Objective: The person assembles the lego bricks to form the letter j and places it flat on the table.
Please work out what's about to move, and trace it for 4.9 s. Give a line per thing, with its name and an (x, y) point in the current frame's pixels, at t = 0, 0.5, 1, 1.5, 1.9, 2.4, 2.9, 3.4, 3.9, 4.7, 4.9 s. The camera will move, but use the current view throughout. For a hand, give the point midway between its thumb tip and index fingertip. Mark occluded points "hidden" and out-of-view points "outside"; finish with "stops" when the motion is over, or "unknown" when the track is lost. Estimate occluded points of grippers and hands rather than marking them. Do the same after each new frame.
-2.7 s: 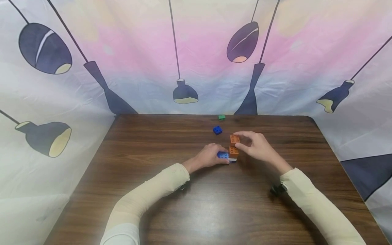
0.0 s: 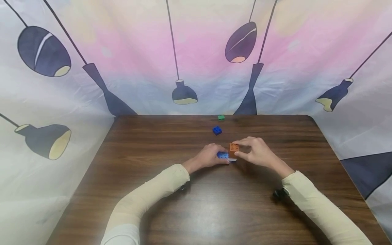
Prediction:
dark blue square lego brick: (217, 131) (217, 131) (217, 131) (217, 131) (217, 131) (217, 131) (217, 131) (217, 130) (218, 132) (227, 127) (229, 127)
right hand: (229, 148) (229, 148) (232, 140) (229, 134) (226, 132) (219, 130) (214, 130) (212, 131) (213, 132) (221, 128) (223, 127)

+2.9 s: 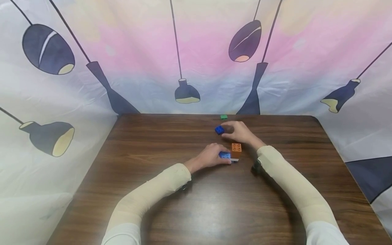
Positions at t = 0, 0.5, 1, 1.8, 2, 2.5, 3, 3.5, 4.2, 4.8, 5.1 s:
dark blue square lego brick: (219, 130) (220, 130) (221, 131) (230, 127) (231, 127) (234, 130) (237, 136) (238, 142) stops
right hand: (217, 130) (214, 131) (215, 132) (224, 128) (225, 127) (228, 130) (230, 136) (231, 142) (231, 145) stops

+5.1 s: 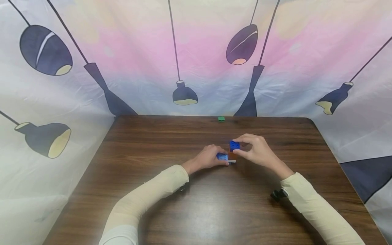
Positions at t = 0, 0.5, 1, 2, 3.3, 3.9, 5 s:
orange square lego brick: (233, 153) (233, 153) (233, 153) (233, 153) (233, 153) (233, 153) (233, 143)
dark blue square lego brick: (235, 146) (234, 146) (234, 146) (234, 147) (234, 146) (234, 146) (233, 136)

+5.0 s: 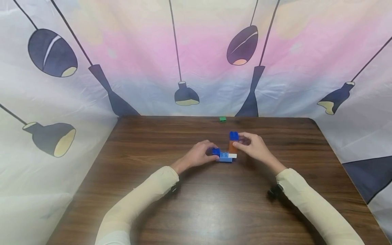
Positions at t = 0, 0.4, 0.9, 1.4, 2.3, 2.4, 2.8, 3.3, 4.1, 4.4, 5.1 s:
orange square lego brick: (233, 143) (232, 139) (232, 136) stops
green lego brick: (222, 119) (222, 119) (222, 119) (222, 119) (222, 119) (222, 119) (222, 119) (222, 119) (222, 119) (224, 121) (227, 127)
right hand: (231, 139) (230, 134) (229, 132) (228, 133) (227, 134) (227, 134) (230, 125) (223, 119) (218, 119) (222, 122) (224, 127)

